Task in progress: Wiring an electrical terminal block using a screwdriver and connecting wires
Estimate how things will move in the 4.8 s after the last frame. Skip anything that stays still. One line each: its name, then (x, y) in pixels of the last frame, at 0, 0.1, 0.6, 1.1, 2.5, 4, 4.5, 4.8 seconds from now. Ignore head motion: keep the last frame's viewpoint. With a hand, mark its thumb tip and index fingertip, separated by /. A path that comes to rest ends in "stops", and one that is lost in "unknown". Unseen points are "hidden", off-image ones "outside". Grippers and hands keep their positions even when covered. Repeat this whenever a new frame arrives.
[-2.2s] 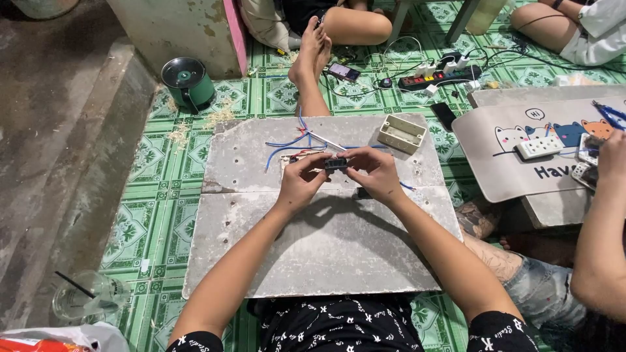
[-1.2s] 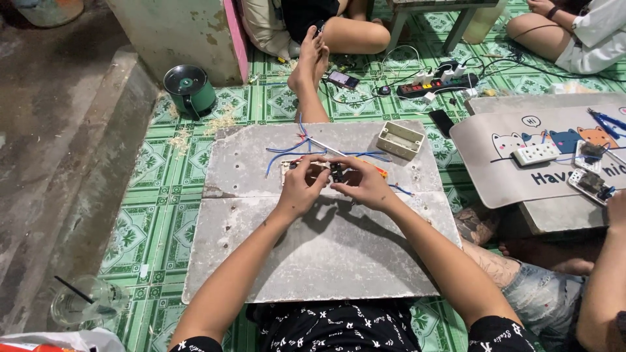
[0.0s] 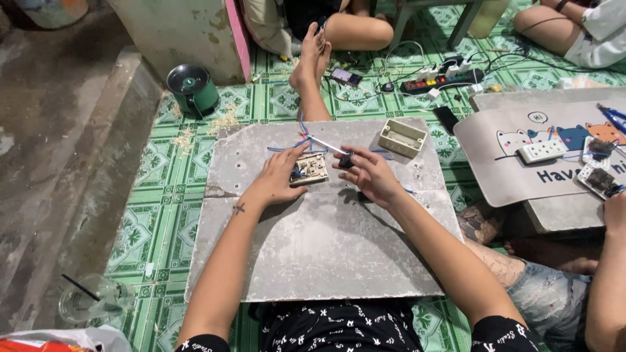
cream socket plate with wired terminals: (308, 169) (308, 169) (312, 173) (318, 166) (326, 166) (322, 166) (327, 166) (327, 166)
small black terminal module: (346, 160) (343, 163) (345, 158) (344, 161) (333, 171) (333, 170) (330, 170) (328, 169)
left hand: (306, 193)/(307, 144) (305, 191)/(306, 143) (310, 188)/(310, 144) (322, 187)/(311, 136) (326, 188)/(320, 150) (329, 190)/(323, 151) (327, 189)/(320, 152) (323, 189)/(317, 151)
right hand: (351, 158)/(341, 147) (347, 164)/(340, 148) (345, 166)/(343, 148) (343, 173)/(346, 149) (336, 183)/(339, 157) (332, 181)/(339, 157) (332, 181)/(345, 162) (328, 182)/(332, 168)

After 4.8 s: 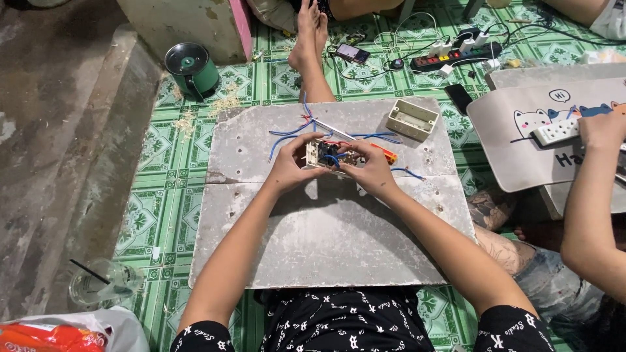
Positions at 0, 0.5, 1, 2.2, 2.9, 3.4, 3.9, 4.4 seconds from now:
cream socket plate with wired terminals: (332, 156) (327, 157) (329, 169) (330, 175) stops
small black terminal module: (334, 154) (329, 155) (327, 168) (328, 173) stops
red and yellow screwdriver handle: (384, 154) (384, 154) (384, 154) (374, 146) (366, 141) (358, 147) stops
left hand: (328, 174)/(322, 134) (323, 172)/(317, 135) (327, 181)/(328, 154) (324, 187)/(327, 161) (324, 190)/(326, 164) stops
right hand: (333, 166)/(338, 152) (335, 176)/(334, 149) (334, 187)/(331, 161) (376, 152)/(375, 143) (366, 162)/(366, 160) (364, 165)/(364, 164) (369, 162)/(368, 160) (359, 170)/(361, 167)

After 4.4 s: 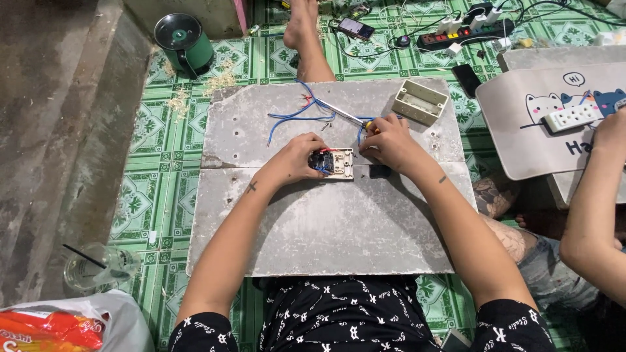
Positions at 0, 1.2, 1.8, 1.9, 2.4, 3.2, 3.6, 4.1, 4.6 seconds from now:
metal screwdriver shaft: (339, 111) (339, 111) (339, 111) (339, 111) (339, 111) (339, 111) (339, 111) (340, 112) (346, 100)
right hand: (363, 155)/(365, 152) (345, 158)/(343, 154) (341, 163)/(338, 153) (343, 160)/(340, 153) (343, 160)/(341, 155) (344, 163)/(339, 156) (345, 160)/(340, 155) (378, 138)/(377, 123) (383, 124)/(385, 113)

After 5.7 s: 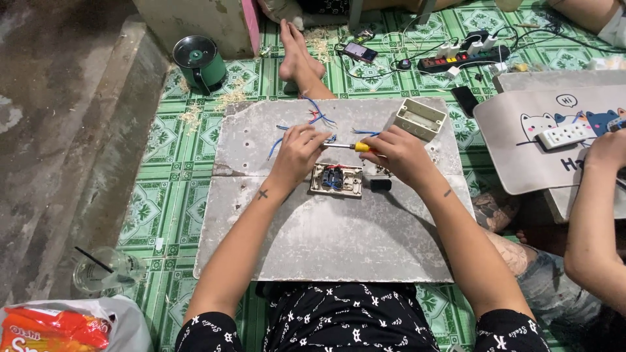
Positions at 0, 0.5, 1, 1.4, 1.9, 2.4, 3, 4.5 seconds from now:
red and yellow screwdriver handle: (371, 150) (385, 124) (354, 148) (355, 149) (356, 148) (354, 155) (364, 151) (373, 104)
metal screwdriver shaft: (335, 145) (275, 111) (289, 130) (298, 134) (294, 132) (299, 136) (304, 142) (352, 147)
left hand: (324, 147)/(330, 134) (286, 117)/(295, 116) (310, 133)/(311, 128) (316, 136)/(318, 133) (311, 133)/(312, 131) (325, 141)/(326, 144) (332, 149)/(340, 141) (335, 192)/(341, 165)
right hand: (360, 153)/(363, 142) (379, 132)/(380, 117) (348, 155)/(346, 138) (348, 156)/(345, 141) (349, 154)/(346, 141) (348, 157)/(342, 147) (349, 157)/(350, 144) (357, 117)/(365, 97)

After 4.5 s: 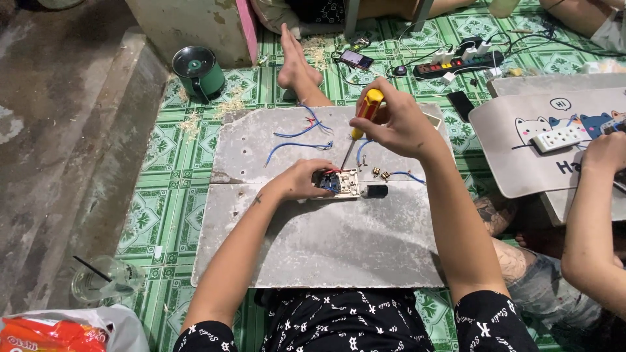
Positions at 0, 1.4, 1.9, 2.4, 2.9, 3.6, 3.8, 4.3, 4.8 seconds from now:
red and yellow screwdriver handle: (367, 111) (357, 118) (355, 119) (355, 118) (352, 116) (348, 118) (350, 115) (346, 119) (346, 120)
right hand: (352, 125)/(359, 105) (344, 132)/(349, 111) (341, 131)/(348, 111) (343, 130)/(347, 109) (345, 130)/(346, 97) (340, 125)/(334, 91) (346, 111)/(338, 85) (340, 116)/(337, 92) (342, 115)/(333, 90)

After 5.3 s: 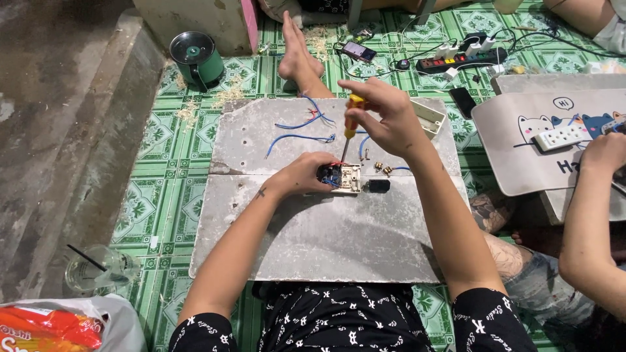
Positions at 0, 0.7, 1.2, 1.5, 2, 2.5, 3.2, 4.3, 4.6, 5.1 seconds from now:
red and yellow screwdriver handle: (353, 114) (352, 112) (354, 111) (354, 109) (390, 88) (400, 118) hidden (398, 156) stops
metal screwdriver shaft: (345, 151) (345, 150) (344, 149) (345, 149) (360, 133) (350, 119) (343, 129) stops
left hand: (333, 193)/(343, 167) (334, 192)/(342, 165) (333, 192)/(342, 167) (334, 191)/(342, 167) (332, 189)/(343, 167) (333, 192)/(339, 166) (334, 195)/(338, 161) (321, 189)/(333, 163) (321, 187)/(332, 164) (324, 184)/(334, 163)
right hand: (348, 110)/(342, 80) (351, 104)/(343, 79) (349, 106)/(346, 83) (352, 105)/(345, 76) (385, 83)/(391, 60) (395, 129)/(416, 111) (362, 155)/(362, 149) (344, 162)/(337, 163) stops

